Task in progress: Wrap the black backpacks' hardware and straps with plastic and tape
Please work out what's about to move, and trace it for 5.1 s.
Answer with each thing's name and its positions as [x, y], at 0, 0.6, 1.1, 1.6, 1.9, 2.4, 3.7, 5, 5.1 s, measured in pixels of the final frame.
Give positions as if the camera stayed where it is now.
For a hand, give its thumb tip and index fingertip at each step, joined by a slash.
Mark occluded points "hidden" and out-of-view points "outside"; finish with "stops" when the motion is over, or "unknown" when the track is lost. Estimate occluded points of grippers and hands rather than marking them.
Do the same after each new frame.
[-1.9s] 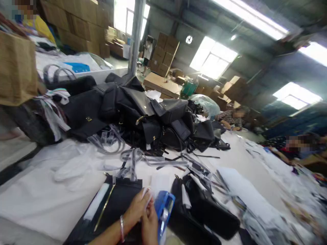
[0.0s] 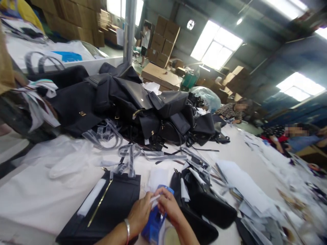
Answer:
white protective wrapping strip: [155, 200] [158, 202] [147, 209] [147, 207] [147, 209] [144, 207] [146, 206] [139, 205] [139, 204]
left hand: [151, 203]/[155, 199] [151, 208]/[160, 205] [159, 200]/[157, 197] [158, 202]/[155, 196] [158, 203]/[155, 196] [155, 200]/[152, 194] [155, 198]/[153, 194] [151, 191]/[153, 191] [150, 190]/[152, 190]
right hand: [157, 196]/[156, 195] [162, 196]/[158, 196] [161, 198]/[159, 195] [160, 232]/[159, 238] [160, 236]/[160, 241] outside outside [155, 190]/[150, 186] [154, 189]/[150, 185]

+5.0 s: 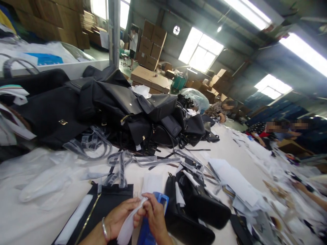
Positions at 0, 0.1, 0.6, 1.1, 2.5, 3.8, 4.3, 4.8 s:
white protective wrapping strip: [130, 221] [130, 220] [142, 206] [135, 217] [136, 216] [138, 220] [139, 220] [139, 223]
left hand: [143, 204]/[145, 203] [142, 202]/[145, 202] [148, 203]/[145, 204] [136, 208]/[142, 209] [142, 215]/[140, 218] [143, 218]/[140, 224] [143, 217]/[141, 225] [143, 221]/[144, 218]
right hand: [147, 201]/[142, 198] [147, 200]/[142, 196] [144, 195]/[144, 201] unknown

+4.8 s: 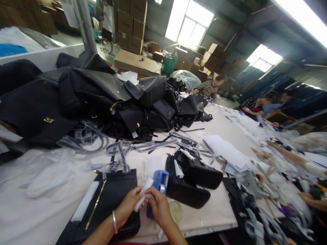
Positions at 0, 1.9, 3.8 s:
white protective wrapping strip: [144, 194] [137, 191] hidden
left hand: [147, 192]/[148, 191] [141, 183]/[140, 189] unknown
right hand: [150, 195]/[145, 196] [151, 181]/[146, 173] unknown

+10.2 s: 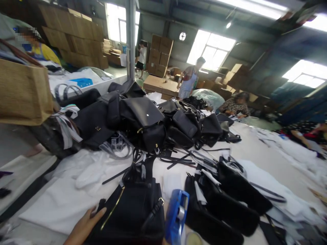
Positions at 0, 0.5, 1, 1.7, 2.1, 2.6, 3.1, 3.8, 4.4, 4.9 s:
black backpack with gold zipper and straps: [133, 212] [134, 215] [133, 210] [136, 192] [138, 186] [138, 186] [138, 189] [138, 190] [138, 191] [140, 189]
left hand: [105, 207]/[103, 207] [109, 212]/[110, 213] [109, 216]/[111, 209] [137, 171]/[139, 173] [139, 170]/[142, 171] [139, 171]/[143, 171] [134, 181]/[142, 170] [133, 179]/[141, 174] [137, 172]/[141, 169] [139, 168]/[141, 171]

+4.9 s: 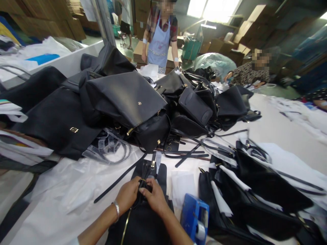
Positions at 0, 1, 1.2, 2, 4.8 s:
black backpack with gold zipper and straps: [143, 214] [150, 193] [148, 191] [154, 185] hidden
clear plastic sheet: [74, 187] [74, 187] [74, 187] [74, 187] outside
left hand: [139, 182]/[142, 183] [105, 168]/[104, 173] [106, 169]/[103, 179] [133, 156]/[129, 161] [48, 219]/[53, 217]
right hand: [143, 190]/[145, 183] [163, 179]/[160, 177] [159, 177]/[161, 170] [155, 171]/[156, 172] unknown

